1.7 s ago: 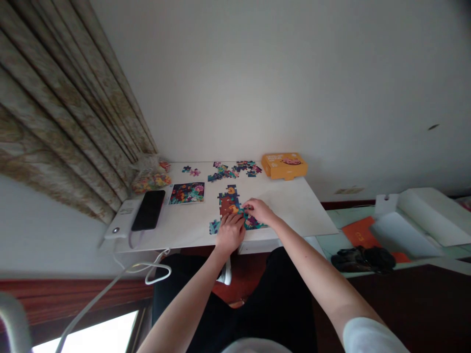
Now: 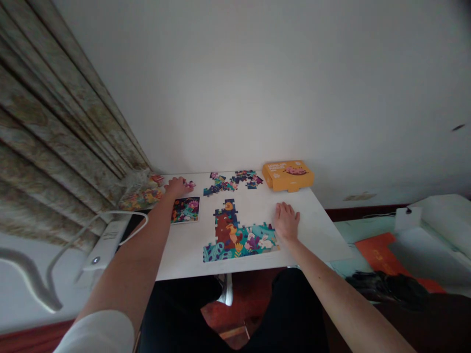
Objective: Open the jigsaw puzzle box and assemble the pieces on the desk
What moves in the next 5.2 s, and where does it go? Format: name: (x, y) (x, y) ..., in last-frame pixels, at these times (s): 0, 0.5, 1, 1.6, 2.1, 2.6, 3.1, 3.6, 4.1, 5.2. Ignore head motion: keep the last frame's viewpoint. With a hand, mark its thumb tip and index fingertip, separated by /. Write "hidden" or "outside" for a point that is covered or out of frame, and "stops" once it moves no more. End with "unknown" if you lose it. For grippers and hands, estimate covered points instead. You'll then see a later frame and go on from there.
light pink puzzle piece: (189, 186) (189, 184) (204, 193) (222, 223) (232, 233) (236, 236) (236, 234) (249, 226) (259, 219) hidden
left hand: (193, 189)/(184, 183) (194, 187)/(186, 185) (202, 192)/(200, 194) (218, 223)/(214, 224) (228, 230)/(223, 231) (232, 233)/(228, 235) (232, 232)/(228, 234) (238, 239)/(238, 232) (211, 237)/(213, 229) (210, 239)/(212, 229)
right hand: (279, 208)/(277, 205) (276, 208)/(277, 205) (278, 208)/(277, 204) (280, 207)/(281, 205) (242, 229)/(245, 222) (240, 234)/(242, 227) (237, 239)/(238, 225) (252, 231)/(250, 223) (263, 224)/(260, 220) (214, 178)/(214, 177)

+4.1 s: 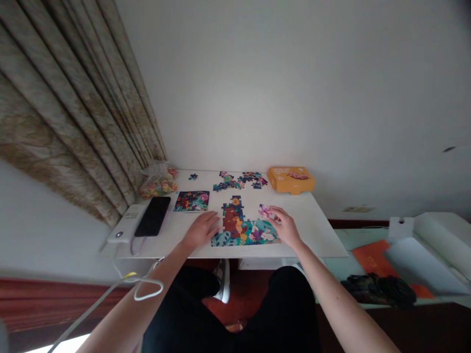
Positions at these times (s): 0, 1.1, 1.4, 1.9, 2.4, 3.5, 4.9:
light pink puzzle piece: (263, 212) hidden hidden (247, 190) stops
teal and navy puzzle piece: (193, 176) (193, 176) (193, 176) (191, 177) (199, 178) (273, 206) (261, 194)
pink and dark purple puzzle piece: (223, 174) (222, 174) (221, 176) hidden hidden (209, 177) (209, 177)
left hand: (219, 226)/(221, 219) (217, 228)/(220, 220) (218, 228)/(220, 220) (218, 228)/(220, 220) (217, 228)/(220, 221) (247, 226)/(247, 217) (245, 230)/(247, 222)
right hand: (267, 217)/(264, 214) (223, 176)/(223, 176) (222, 180)/(221, 174) (191, 183)/(191, 174) (198, 180)/(200, 179) (275, 206)/(276, 205) (265, 194)/(263, 194)

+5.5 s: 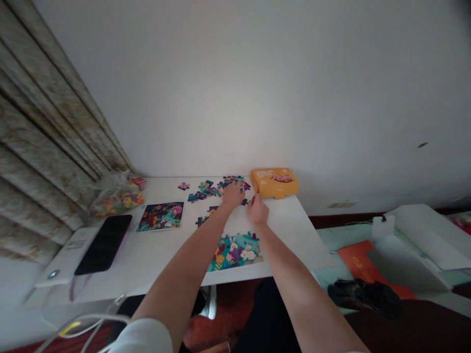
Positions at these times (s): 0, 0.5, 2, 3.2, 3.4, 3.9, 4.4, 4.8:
magenta puzzle piece: hidden (245, 187) (253, 219) (247, 216) stops
left hand: (242, 191)/(242, 186) (244, 188)/(243, 184) (244, 256)/(241, 238) (238, 239)/(237, 226) (224, 211)/(225, 202) (219, 195)/(220, 185) stops
right hand: (253, 200)/(252, 198) (252, 201)/(252, 200) (251, 215)/(253, 209) (263, 213)/(262, 216) (260, 216)/(261, 220) stops

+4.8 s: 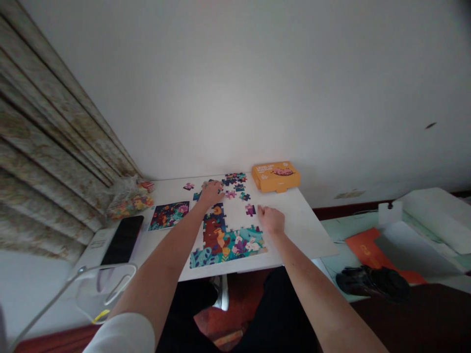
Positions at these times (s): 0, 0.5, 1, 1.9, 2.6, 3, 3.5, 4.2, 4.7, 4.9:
light pink puzzle piece: (230, 194) (231, 194) (231, 197) (244, 209) (229, 197) stops
teal and pink puzzle piece: hidden hidden hidden hidden hidden hidden (217, 188) (242, 211) hidden hidden
left hand: (222, 193)/(223, 184) (231, 198)/(232, 191) (229, 198)/(232, 190) (242, 214)/(244, 210) (221, 194)/(223, 186) (214, 194)/(223, 185) (215, 192)/(219, 186) (239, 215)/(245, 204) (247, 220)/(252, 209) (248, 221)/(251, 210)
right hand: (260, 207)/(263, 215) (255, 211)/(255, 206) stops

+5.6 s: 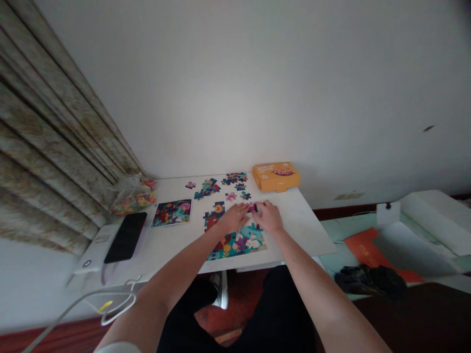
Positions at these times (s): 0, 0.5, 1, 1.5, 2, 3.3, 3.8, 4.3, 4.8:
light pink puzzle piece: (230, 196) (232, 196) (232, 196) (242, 201) (242, 203) stops
left hand: (249, 217)/(251, 208) (229, 202)/(232, 193) (227, 200)/(231, 191) (235, 201)/(240, 197) (237, 201)/(242, 199) (241, 215)/(245, 211) stops

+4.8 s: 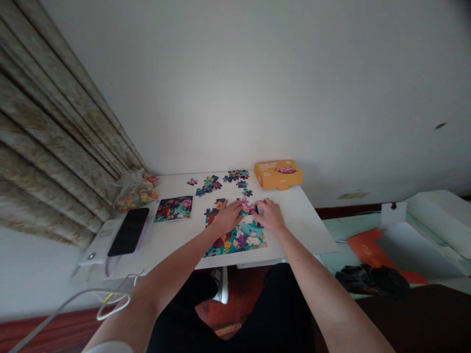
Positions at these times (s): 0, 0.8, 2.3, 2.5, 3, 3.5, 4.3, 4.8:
teal and navy puzzle piece: (248, 192) (246, 193) (240, 207) (237, 208) (233, 215) (238, 209) (235, 209) (246, 205)
left hand: (243, 215)/(245, 208) (232, 235)/(231, 221) (230, 232)/(230, 221) (230, 232)/(230, 222) (222, 232)/(226, 223) (210, 233)/(216, 220) (226, 229)/(227, 218) (220, 232)/(220, 220)
right hand: (253, 211)/(254, 206) (250, 195)/(251, 191) (240, 208)/(241, 202) (237, 208)/(236, 203) (235, 214)/(232, 210) (240, 207)/(237, 203) (236, 207)/(234, 203) (248, 203)/(246, 199)

